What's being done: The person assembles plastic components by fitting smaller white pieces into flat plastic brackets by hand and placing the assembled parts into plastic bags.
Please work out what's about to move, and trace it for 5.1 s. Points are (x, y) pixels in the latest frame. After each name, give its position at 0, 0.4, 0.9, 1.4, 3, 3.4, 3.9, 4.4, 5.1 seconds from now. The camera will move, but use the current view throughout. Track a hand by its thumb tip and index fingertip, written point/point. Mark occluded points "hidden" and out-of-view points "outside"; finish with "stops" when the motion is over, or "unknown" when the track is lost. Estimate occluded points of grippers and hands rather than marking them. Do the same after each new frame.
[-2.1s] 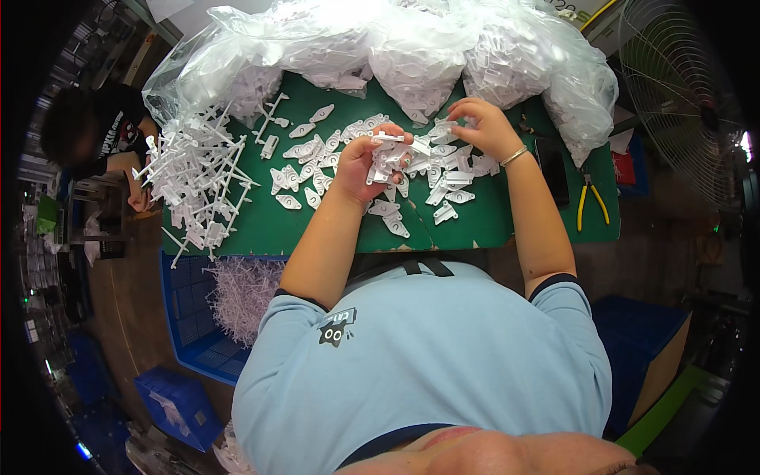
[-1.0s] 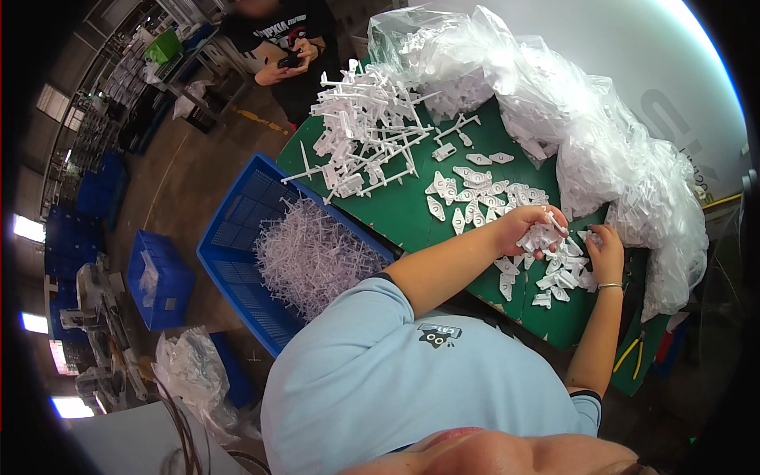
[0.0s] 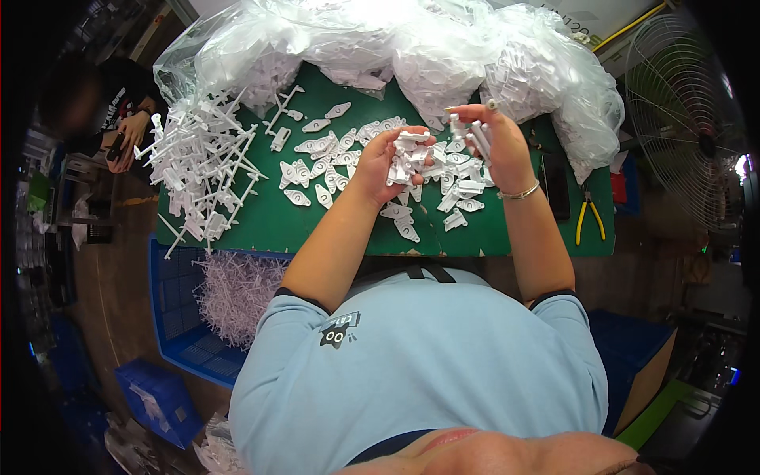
handful of white plastic pieces: (407, 159) (414, 157) (417, 162) (416, 160) (350, 140) (321, 136) (182, 68) hidden hidden
few white plastic pieces: (479, 139) (485, 166) (490, 196) (493, 221) (471, 230) (469, 229) (468, 233) (465, 233) hidden
left hand: (393, 129)/(423, 129) (400, 124)/(424, 131) (416, 136)/(425, 132) (417, 134)/(420, 137) (330, 111)/(343, 118) (294, 116)/(314, 99) (160, 40)/(175, 49) (204, 18)/(194, 29) (321, 217)/(316, 227)
right hand: (490, 102)/(453, 111) (426, 129)/(415, 129) (474, 167)/(469, 167) (479, 213)/(481, 216) (460, 224)/(461, 221) (459, 223)/(462, 220) (457, 225)/(460, 223) (455, 225)/(457, 223) (443, 170)/(447, 171)

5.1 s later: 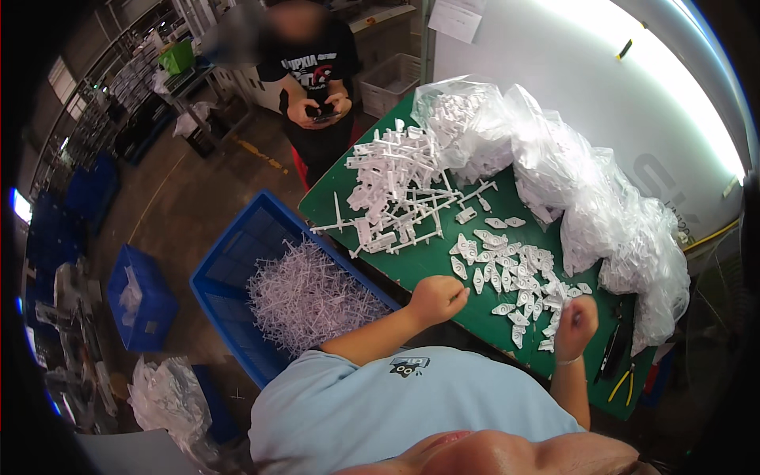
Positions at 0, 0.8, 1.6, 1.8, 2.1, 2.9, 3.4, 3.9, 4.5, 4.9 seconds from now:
right hand: (568, 303)/(571, 305) (594, 102)/(575, 102) (597, 231)/(583, 237) (591, 281)/(582, 287) (572, 320)/(580, 313) (554, 301)/(581, 284) (557, 301)/(581, 286) (543, 304)/(557, 286) (553, 309)/(561, 295) (582, 306)/(578, 298)

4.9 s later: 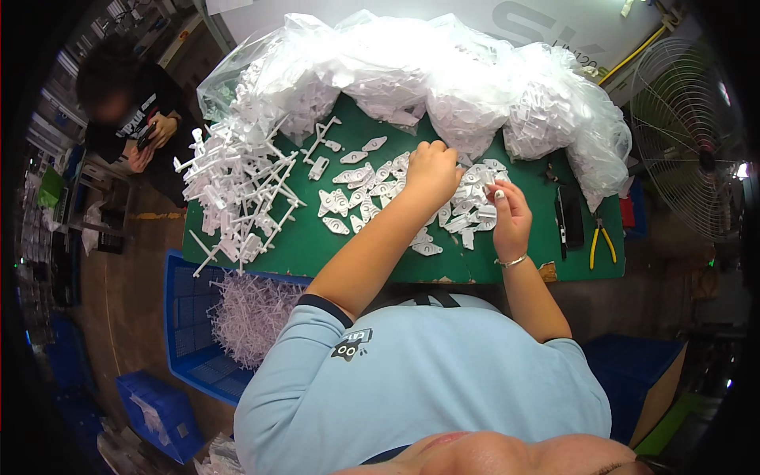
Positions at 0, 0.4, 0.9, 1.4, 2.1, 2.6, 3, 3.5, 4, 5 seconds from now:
handful of white plastic pieces: hidden hidden (431, 156) (406, 155) (406, 157) (410, 156) (413, 164) (417, 165) (421, 165) (430, 163)
left hand: (459, 172)/(453, 160) (458, 177)/(450, 170) (413, 129)/(436, 135) (404, 123)/(413, 133) (405, 126)/(419, 136) (415, 124)/(424, 133) (431, 138)/(428, 146) (453, 203)/(448, 192) (433, 149)/(443, 138) (435, 161)/(429, 157)
right hand: (499, 194)/(491, 187) (504, 199)/(496, 192) (456, 173)/(459, 152) (442, 180)/(449, 170) (453, 196)/(461, 163) (452, 176)/(455, 162) (472, 169)/(468, 148) (518, 179)/(507, 181) (490, 196)/(490, 185) (463, 207)/(453, 198)

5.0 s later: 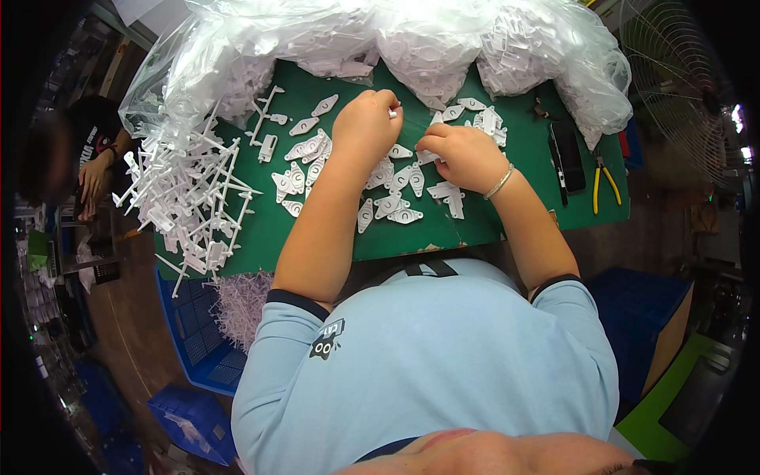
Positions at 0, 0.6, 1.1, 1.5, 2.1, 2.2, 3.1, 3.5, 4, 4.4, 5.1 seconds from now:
handful of white plastic pieces: (393, 114) (372, 100) (377, 103) (377, 104) (378, 105) (379, 105) (387, 109) (407, 128) (415, 129) (402, 118) (421, 130)
white plastic clip piece: hidden (523, 145) (531, 142) (531, 116) (535, 124) (541, 137) (497, 114) (498, 91) (457, 97) hidden hidden
left hand: (399, 111)/(392, 107) (385, 96)/(373, 95) (389, 100)/(377, 98) unknown
right hand: (441, 159)/(428, 150) (524, 145)/(522, 136) (549, 121)/(537, 124) (537, 121)/(537, 122) (536, 129)/(531, 119) (547, 128)/(541, 120) (483, 121)/(491, 108) (478, 96)/(484, 88) (460, 103)/(460, 88) (501, 128)/(496, 112) (457, 114)/(458, 102)

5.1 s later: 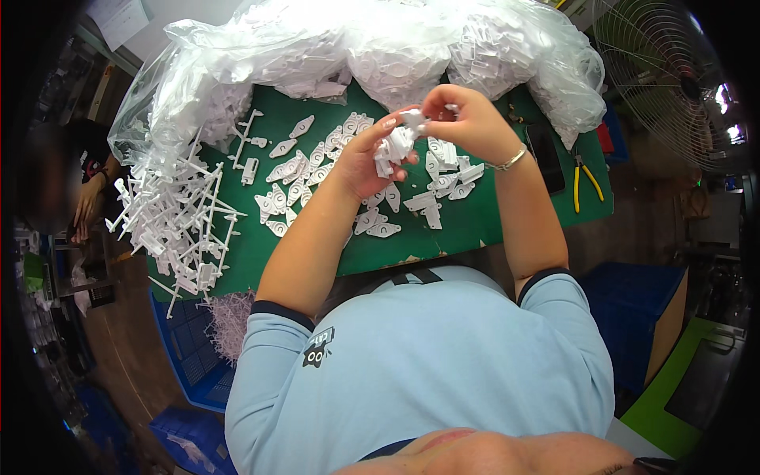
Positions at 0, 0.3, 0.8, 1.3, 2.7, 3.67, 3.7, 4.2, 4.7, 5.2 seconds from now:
handful of white plastic pieces: (395, 146) (381, 138) (376, 135) (381, 138) (380, 140) (394, 147) (395, 148) (379, 132) stops
small bunch of white plastic pieces: hidden hidden (497, 124) (489, 152) (502, 159) (473, 139) (465, 136) (461, 151) (453, 160) (453, 151)
left hand: (387, 119)/(414, 111) (372, 114)/(397, 108) (366, 111)/(388, 106) (374, 114)/(395, 112) (376, 115)/(396, 115) (386, 118)/(413, 118) (386, 117)/(414, 118) (364, 106)/(391, 102) stops
right hand: (428, 128)/(429, 116) (449, 126)/(460, 118) (497, 117)/(480, 104) (470, 160)/(475, 154) (506, 132)/(493, 142) (461, 145)/(463, 121) (452, 144)/(454, 120) (450, 156)/(457, 143) (442, 170)/(442, 157) (441, 165)/(440, 152)

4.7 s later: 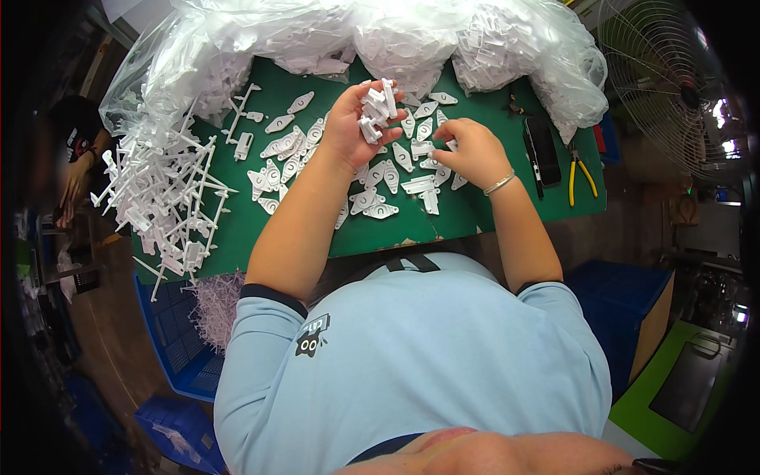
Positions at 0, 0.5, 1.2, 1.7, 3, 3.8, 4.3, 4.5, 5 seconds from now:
handful of white plastic pieces: (378, 110) (376, 109) (371, 106) (362, 100) (366, 93) (360, 97) stops
small bunch of white plastic pieces: (452, 144) (453, 135) (485, 143) (470, 110) hidden hidden hidden hidden hidden
white plastic clip piece: (417, 185) (417, 185) (417, 185) (417, 185) (417, 185) (427, 181) (467, 125) (482, 144) hidden
left hand: (365, 83)/(391, 83) (362, 81)/(389, 80) (358, 79)/(383, 78) (348, 76)/(369, 73) stops
right hand: (441, 154)/(442, 141) (441, 148)/(440, 136) (506, 135)/(473, 102) (475, 92)/(464, 89) (412, 34)/(397, 43) (444, 178)/(436, 167) (475, 136)/(472, 117) (491, 146)/(478, 117) (441, 214)/(441, 190)

